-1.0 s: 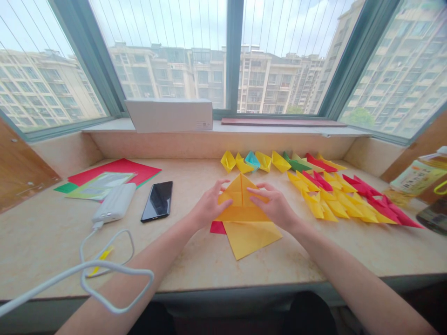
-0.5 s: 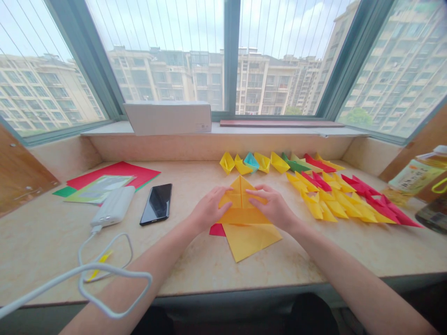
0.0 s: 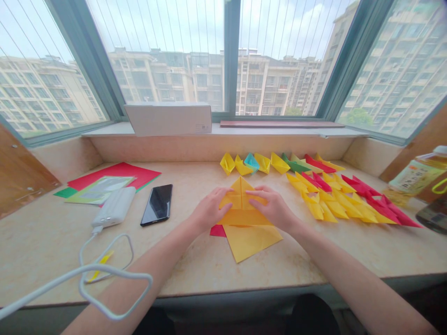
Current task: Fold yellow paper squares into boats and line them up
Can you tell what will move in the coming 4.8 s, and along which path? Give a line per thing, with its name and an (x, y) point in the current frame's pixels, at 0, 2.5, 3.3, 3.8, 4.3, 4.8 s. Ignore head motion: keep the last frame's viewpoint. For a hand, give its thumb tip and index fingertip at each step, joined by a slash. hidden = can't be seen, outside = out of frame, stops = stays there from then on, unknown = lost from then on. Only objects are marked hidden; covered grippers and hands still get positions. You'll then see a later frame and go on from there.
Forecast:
right hand: (251, 200)/(245, 192) (256, 200)/(250, 193) (256, 201)/(250, 194) (256, 198)/(250, 192) (257, 195)/(254, 187) (257, 195)/(252, 186)

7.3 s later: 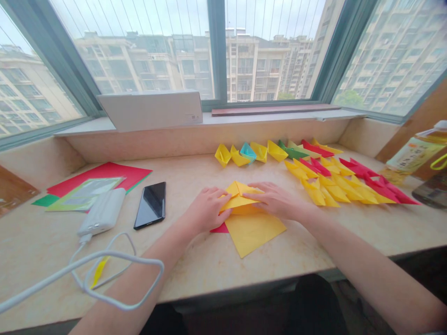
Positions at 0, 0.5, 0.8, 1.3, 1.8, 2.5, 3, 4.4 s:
folded yellow paper: (240, 197) (241, 201) (240, 200) (239, 198) (236, 195) (226, 175) (218, 184) (224, 190)
left hand: (231, 210)/(233, 199) (227, 199)/(235, 193) (230, 201)/(236, 197) (238, 205)/(234, 201) (218, 190)/(228, 178) (231, 184)/(232, 180) (230, 191)/(228, 177) (241, 204)/(236, 183)
right hand: (254, 205)/(243, 198) (254, 195)/(248, 193) (253, 197)/(248, 199) (253, 199)/(248, 202) (249, 191)/(243, 178) (233, 213)/(236, 177) (239, 208)/(226, 191) (243, 207)/(232, 195)

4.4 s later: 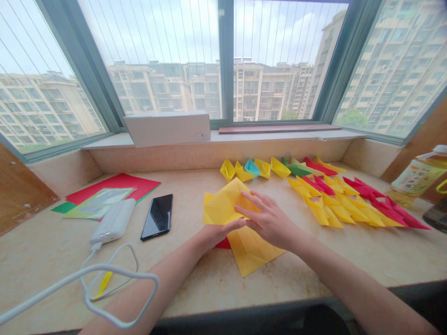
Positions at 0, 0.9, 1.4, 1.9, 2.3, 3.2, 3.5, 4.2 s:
folded yellow paper: (228, 204) (231, 204) (232, 207) (235, 206) (240, 206) (230, 191) stops
left hand: (245, 219)/(240, 197) (242, 217)/(240, 198) (246, 222)/(247, 201) (251, 224)/(251, 216) (247, 216)/(252, 209) (231, 199)/(231, 191) (229, 198)/(228, 188) (233, 203)/(233, 196)
right hand: (246, 222)/(237, 209) (248, 226)/(234, 210) (243, 226)/(231, 216) (242, 226)/(231, 218) (246, 214)/(242, 208) (258, 198)/(264, 184) (262, 195)/(268, 187) (261, 198)/(254, 191)

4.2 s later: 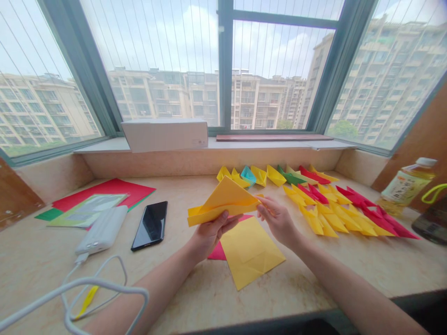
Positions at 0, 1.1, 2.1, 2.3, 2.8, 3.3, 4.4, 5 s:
folded yellow paper: (226, 200) (228, 201) (237, 192) (237, 193) (239, 192) stops
left hand: (230, 212)/(229, 204) (229, 211)/(233, 207) (212, 198)/(206, 194) (213, 197)/(210, 196) (218, 201)/(217, 196) (220, 203)/(222, 203) (223, 210)/(224, 200) (223, 207)/(223, 199)
right hand: (258, 207)/(250, 199) (258, 204)/(257, 211) (264, 198)/(264, 203) (264, 198)/(265, 203) (265, 196)/(267, 202) (265, 197)/(267, 200) (266, 195)/(263, 192) (266, 201)/(260, 192)

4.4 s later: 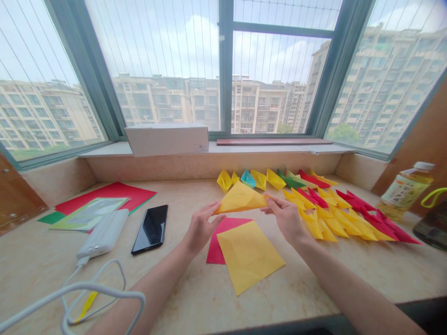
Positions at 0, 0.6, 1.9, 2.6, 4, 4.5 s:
folded yellow paper: (240, 198) (240, 198) (231, 209) (233, 212) (238, 209) (241, 214)
left hand: (223, 214)/(224, 204) (223, 211)/(223, 203) (231, 213)/(235, 208) (229, 217)/(233, 209) (233, 212)/(228, 195) (225, 213)/(228, 211)
right hand: (266, 199)/(263, 196) (266, 205)/(260, 196) (240, 233)/(228, 223) (249, 230)/(237, 226) (249, 200)/(247, 209) (252, 204)/(247, 210)

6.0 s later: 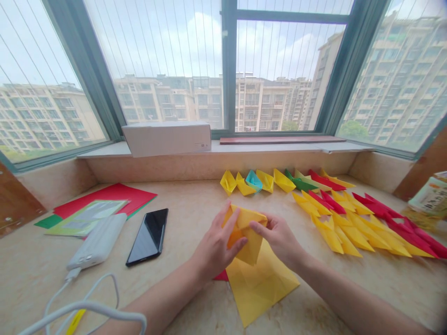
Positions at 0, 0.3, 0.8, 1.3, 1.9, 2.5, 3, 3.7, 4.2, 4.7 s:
folded yellow paper: (247, 233) (242, 229) (245, 232) (241, 230) (249, 226) (250, 228) (254, 223) (255, 219) (246, 226) (242, 226)
left hand: (243, 239)/(240, 210) (241, 233)/(237, 209) (248, 235)/(252, 229) (243, 229)/(249, 227) (257, 249)/(255, 240) (245, 241)/(250, 225) (239, 233)/(246, 217) (245, 230)/(248, 239) (253, 240)/(251, 259) unknown
right hand: (251, 224)/(244, 220) (249, 231)/(238, 226) (248, 229)/(244, 224) (247, 224)/(245, 218) (256, 213)/(252, 217) (254, 217)/(252, 225) (258, 213)/(259, 225) (258, 215)/(252, 221) (251, 230)/(246, 233) (245, 238)/(248, 214)

